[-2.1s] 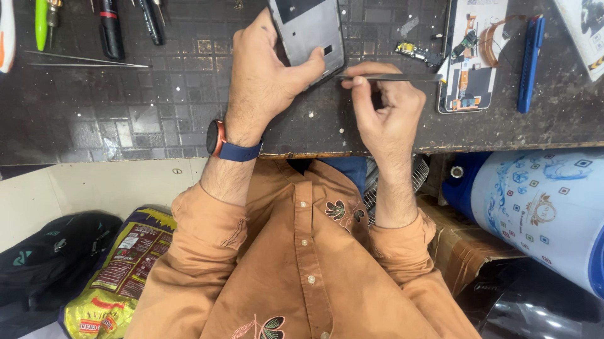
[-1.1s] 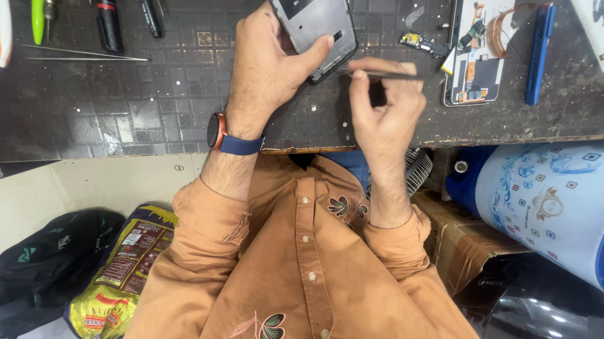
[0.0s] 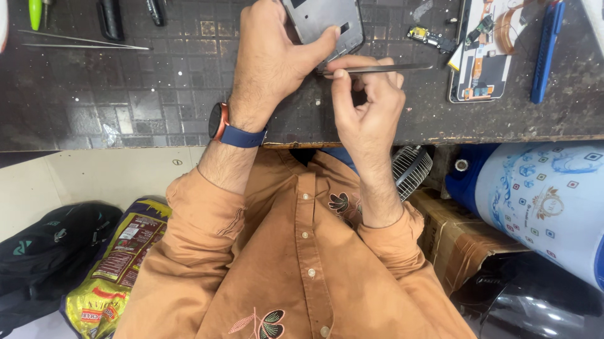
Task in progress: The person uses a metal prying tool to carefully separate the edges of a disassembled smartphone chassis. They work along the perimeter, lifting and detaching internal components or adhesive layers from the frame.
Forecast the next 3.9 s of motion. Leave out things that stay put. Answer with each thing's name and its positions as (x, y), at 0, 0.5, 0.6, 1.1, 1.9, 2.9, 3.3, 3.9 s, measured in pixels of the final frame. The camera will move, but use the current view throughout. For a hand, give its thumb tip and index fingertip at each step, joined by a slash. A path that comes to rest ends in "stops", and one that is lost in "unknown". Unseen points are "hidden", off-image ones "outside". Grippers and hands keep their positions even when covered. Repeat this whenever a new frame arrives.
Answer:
gray smartphone chassis: (322, 17) (320, 17) (320, 17) (322, 17) (306, 15) (351, 47) (337, 65) (326, 56)
flat metal prying tweezers: (376, 69) (375, 65) (376, 63) (376, 62) (420, 80) (445, 90) (454, 97) (455, 70)
left hand: (344, 21)/(324, 7) (344, 21)/(323, 6) (345, 20)/(324, 2) (342, 24)/(322, 9) (350, 27)/(332, 4) (344, 27)/outside (308, 52)/(285, 37) (294, 55)/(270, 45)
right hand: (339, 71)/(333, 67) (340, 71)/(335, 71) (340, 71)/(334, 69) (339, 72)/(333, 72) (375, 77)/(374, 72) (404, 81)/(405, 73) (427, 93)/(417, 75) (418, 79)/(432, 54)

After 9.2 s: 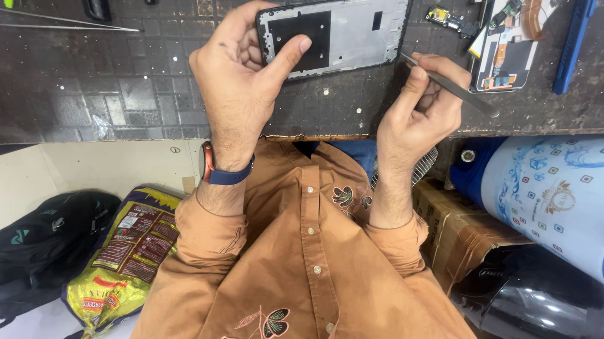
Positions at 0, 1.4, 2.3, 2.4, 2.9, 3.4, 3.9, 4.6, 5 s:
flat metal prying tweezers: (449, 86) (450, 81) (454, 85) (451, 83) (451, 85) (449, 82) (431, 76) (417, 74) (411, 71)
right hand: (423, 64)/(423, 63) (420, 66)/(419, 63) (422, 68)/(422, 66) (420, 67)/(420, 66) (420, 69)/(419, 67) (416, 67)/(417, 67) (404, 65)/(406, 62) (380, 61)/(381, 57) (379, 60)/(377, 57)

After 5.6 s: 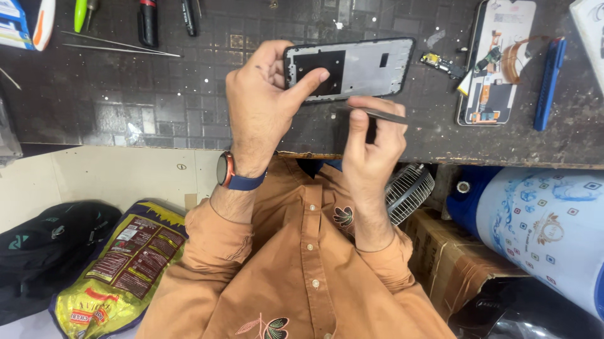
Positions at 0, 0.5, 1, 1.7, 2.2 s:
flat metal prying tweezers: (382, 114) (380, 112) (376, 114) (365, 119) (362, 120)
right hand: (358, 105)/(357, 102) (351, 104)/(351, 102) (339, 104)/(339, 104) (328, 108)/(329, 106) (324, 106)/(325, 103)

